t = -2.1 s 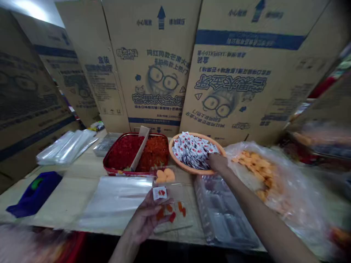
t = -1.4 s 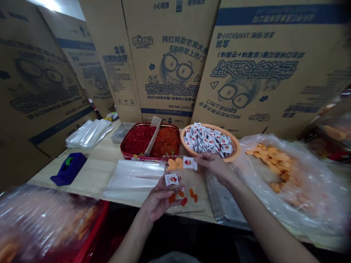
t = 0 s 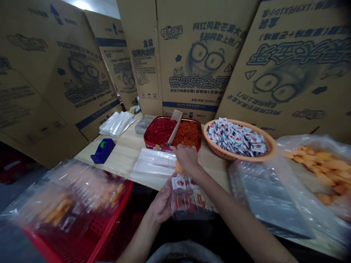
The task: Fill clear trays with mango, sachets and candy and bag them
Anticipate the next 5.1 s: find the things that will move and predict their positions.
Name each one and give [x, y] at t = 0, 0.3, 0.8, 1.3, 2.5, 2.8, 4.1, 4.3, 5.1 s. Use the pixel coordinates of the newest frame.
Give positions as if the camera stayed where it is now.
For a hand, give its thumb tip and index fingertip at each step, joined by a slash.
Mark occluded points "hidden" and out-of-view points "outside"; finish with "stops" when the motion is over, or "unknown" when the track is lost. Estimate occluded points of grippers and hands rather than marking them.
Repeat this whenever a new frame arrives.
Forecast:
clear compartment tray: [189, 191] [188, 192] [203, 181] [216, 181] [219, 180] [221, 180] [223, 144] [220, 144] [229, 142]
white and red sachet: [193, 182] [194, 185] [212, 179] [226, 180] [231, 180] [233, 179] [233, 151] [230, 152] [237, 153]
clear tray lid: [190, 188] [189, 190] [203, 180] [217, 179] [219, 179] [221, 179] [224, 142] [221, 143] [229, 140]
clear plastic sleeve bag: [154, 167] [154, 167] [154, 167] [159, 168] [188, 203] [197, 189] [200, 185] [202, 187] [198, 190]
left hand: [170, 184]/[176, 173] [179, 194]/[175, 174] [177, 165]/[181, 162] [169, 162]/[172, 162] [197, 165]/[189, 165] [191, 174]/[188, 175] [190, 176]/[182, 172] [191, 177]/[186, 174] [186, 181]/[180, 175]
right hand: [172, 147]/[178, 151] [177, 150]/[183, 151] [209, 176]/[208, 171] [223, 175]/[225, 171] [230, 175]/[227, 167] [230, 175]/[229, 168] [236, 147]/[237, 142] [233, 147]/[236, 145] [239, 148]/[243, 148]

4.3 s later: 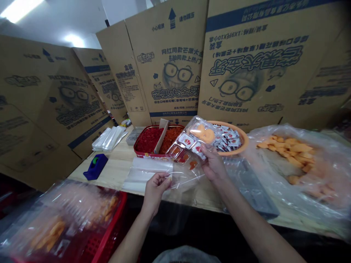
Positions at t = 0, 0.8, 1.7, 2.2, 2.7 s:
clear compartment tray: [192, 145] [199, 142] [184, 159] [181, 165] [178, 174]
white and red sachet: [200, 150] [206, 150] [192, 159] [188, 162] [186, 171]
clear tray lid: [192, 143] [199, 140] [184, 157] [181, 163] [178, 173]
clear plastic sleeve bag: [180, 184] [177, 188] [179, 193] [181, 193] [178, 191]
right hand: [201, 146]/[204, 143] [207, 146]/[211, 145] [190, 155]/[192, 148] [187, 160]/[188, 142] [186, 151]/[187, 140]

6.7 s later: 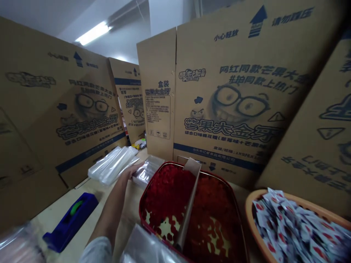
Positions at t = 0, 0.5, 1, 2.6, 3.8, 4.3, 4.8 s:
stack of clear plastic lids: [148, 172] [143, 170] [81, 233] hidden hidden hidden hidden
left hand: [142, 165]/[142, 168] [138, 165]/[138, 167] [56, 255]/[64, 250] unknown

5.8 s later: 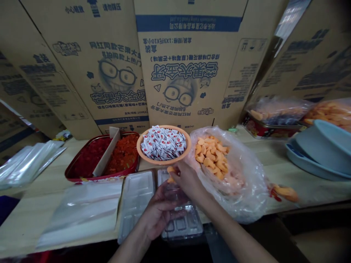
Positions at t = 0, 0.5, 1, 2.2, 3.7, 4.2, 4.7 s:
clear compartment tray: [175, 199] [177, 198] hidden [123, 202] [121, 189] [116, 190] [119, 190]
orange mango piece: [171, 174] [170, 177] hidden [115, 183] [117, 171] [111, 171] [113, 173]
orange mango piece: hidden hidden [202, 155] [125, 179] hidden hidden [122, 170]
white and red sachet: hidden hidden hidden hidden hidden [111, 177] [144, 152]
left hand: [177, 203]/[172, 180] [168, 203]/[164, 182] unknown
right hand: [173, 170]/[172, 169] [205, 159]/[200, 158] [209, 156]/[208, 154] [148, 154]/[147, 153] unknown

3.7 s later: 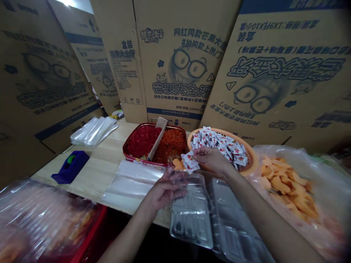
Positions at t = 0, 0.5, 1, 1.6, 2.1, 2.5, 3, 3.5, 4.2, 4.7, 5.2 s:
clear compartment tray: [181, 184] [178, 184] [179, 185] [165, 185] [136, 182] [124, 171] [129, 161] stops
orange mango piece: [178, 164] [173, 162] [174, 165] [158, 167] [127, 167] [114, 161] [120, 152] stops
orange mango piece: hidden hidden [183, 165] [167, 164] [136, 163] [123, 157] [127, 149] stops
white and red sachet: hidden [178, 176] [172, 178] [158, 182] [126, 184] [115, 174] [121, 162] stops
white and red sachet: hidden [173, 169] [206, 154] [173, 171] [143, 176] [129, 166] [134, 157] stops
red candy: hidden hidden hidden hidden hidden hidden hidden [123, 168] [129, 166] [131, 168] [132, 168]
left hand: [177, 189]/[176, 169] [176, 191]/[176, 172] [173, 192]/[172, 169] [158, 196]/[155, 169] [125, 194]/[124, 171] [114, 180]/[111, 165] [121, 169]/[121, 155] [120, 163]/[122, 156] stops

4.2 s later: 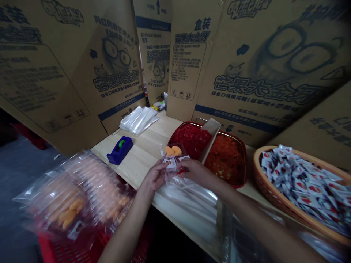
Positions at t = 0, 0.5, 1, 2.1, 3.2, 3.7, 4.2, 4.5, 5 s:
white and red sachet: [184, 159] [185, 160] [185, 160] [186, 159] hidden [186, 159] [186, 158] [186, 158] [183, 166]
red candy: [180, 171] [180, 172] [180, 173] [181, 172] hidden [183, 172] [182, 172] [182, 172] [178, 180]
bunch of orange candies: hidden hidden hidden [222, 164] [174, 173] [179, 177] [184, 177] [183, 177] [179, 187]
right hand: [180, 175]/[178, 172] [224, 164]/[218, 167] [216, 159]/[212, 161] [220, 164]/[219, 161] [178, 171]/[177, 167] [186, 172]/[185, 171] [194, 170]/[190, 170] [197, 165]/[195, 164] [250, 191]/[242, 186]

